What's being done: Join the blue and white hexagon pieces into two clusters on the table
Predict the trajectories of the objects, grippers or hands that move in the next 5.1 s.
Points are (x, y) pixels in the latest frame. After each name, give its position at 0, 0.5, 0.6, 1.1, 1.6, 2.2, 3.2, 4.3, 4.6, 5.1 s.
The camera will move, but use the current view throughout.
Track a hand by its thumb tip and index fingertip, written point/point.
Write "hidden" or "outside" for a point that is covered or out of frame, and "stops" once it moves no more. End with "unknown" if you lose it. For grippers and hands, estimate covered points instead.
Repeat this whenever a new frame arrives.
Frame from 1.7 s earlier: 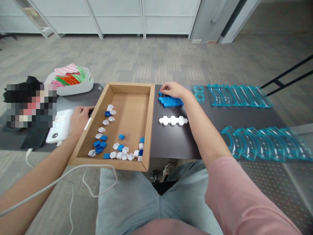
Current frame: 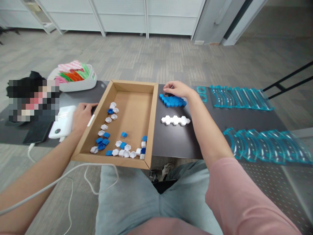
blue hexagon piece: (111, 112) (111, 112) (111, 112) (112, 109) (167, 79) (166, 94) stops
left hand: (95, 112)/(95, 105) (100, 112)/(99, 104) (100, 111)/(100, 104) (102, 111)/(101, 104) (99, 112)/(99, 104) (97, 112)/(97, 104) (97, 112)/(95, 104) (96, 111)/(95, 104) (96, 111)/(95, 104) (99, 110)/(98, 104)
right hand: (161, 92)/(164, 91) (125, 108)/(122, 107) (120, 111)/(114, 111) (116, 112)/(116, 111) (163, 80)/(169, 78) (164, 94)/(167, 91) (163, 95)/(166, 93) (163, 97)/(166, 93) (162, 93)/(167, 91) (125, 121)/(122, 120)

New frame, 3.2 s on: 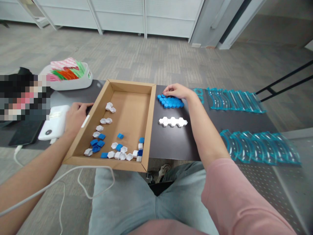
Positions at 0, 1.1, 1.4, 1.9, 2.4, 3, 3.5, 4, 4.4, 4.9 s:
blue hexagon piece: (120, 136) (120, 136) (120, 136) (120, 136) (123, 115) (168, 90) (167, 95) stops
right hand: (161, 96)/(164, 94) (160, 98)/(164, 94) (160, 94)/(164, 93) (121, 122)/(118, 121) (124, 121)/(117, 118) (164, 95)/(166, 91) (165, 95)/(168, 94) (165, 96)/(167, 95) (165, 97)/(167, 95) (165, 94)/(168, 93)

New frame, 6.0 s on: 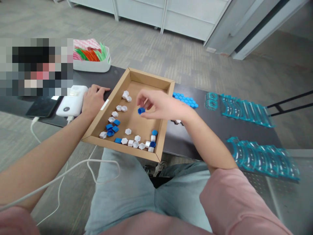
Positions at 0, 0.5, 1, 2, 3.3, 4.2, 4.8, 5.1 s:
blue hexagon piece: (141, 111) (186, 89) (185, 95) stops
white hexagon piece: (142, 146) (142, 146) (142, 146) (142, 146) (139, 136) (186, 125) (177, 126) (177, 126)
right hand: (142, 115)/(136, 108) (181, 94)/(186, 90) (182, 94)/(186, 93) (182, 96)/(185, 94) (141, 138)/(135, 138) (185, 125)/(189, 125) (177, 129)/(176, 129) (178, 128)/(177, 128)

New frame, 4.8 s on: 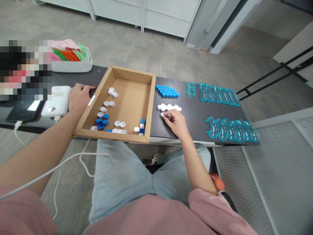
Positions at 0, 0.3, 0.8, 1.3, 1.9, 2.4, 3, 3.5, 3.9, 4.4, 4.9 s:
white hexagon piece: (136, 129) (136, 129) (136, 129) (136, 129) (136, 129) (136, 129) (131, 127) (173, 115) (174, 115) (173, 113) (173, 112)
right hand: (163, 117)/(163, 117) (164, 116)/(163, 117) (166, 115)/(165, 116) (167, 114)/(166, 115) (167, 114)/(166, 113) (158, 116)/(157, 115) (132, 127)/(133, 129) (172, 116)/(174, 115) (174, 118)/(173, 116) (174, 116)/(172, 114) (174, 115)/(172, 113)

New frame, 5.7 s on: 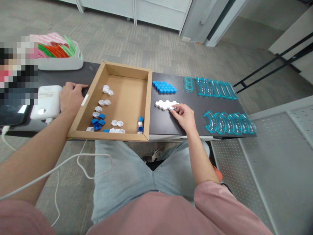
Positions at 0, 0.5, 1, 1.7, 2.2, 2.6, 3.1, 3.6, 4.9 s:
white hexagon piece: (122, 131) (122, 131) (122, 131) (122, 131) (122, 131) (122, 131) (122, 131) (117, 127) (150, 102)
right hand: (171, 110)/(171, 109) (172, 111)/(174, 104) (178, 103)/(176, 100) (178, 103)/(175, 101) (180, 101)/(178, 99) (143, 114)/(140, 114) (123, 125)/(118, 128) (120, 125)/(114, 127) (146, 103)/(143, 104)

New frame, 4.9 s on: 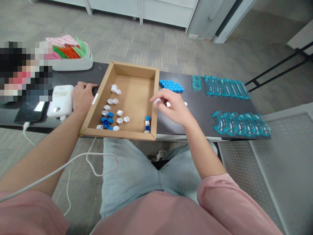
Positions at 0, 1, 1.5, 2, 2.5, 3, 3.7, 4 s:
white hexagon piece: (158, 101) (169, 115) (167, 112) (167, 110) stops
white hexagon piece: (126, 119) (126, 119) (126, 119) (126, 119) (126, 119) (126, 119) (127, 119) (129, 110)
right hand: (154, 102)/(150, 103) (170, 117)/(168, 117) (169, 116)/(165, 115) (168, 117)/(165, 114) (169, 117)/(165, 112) (170, 116)/(166, 112) (125, 120)/(122, 120) (127, 111)/(121, 112)

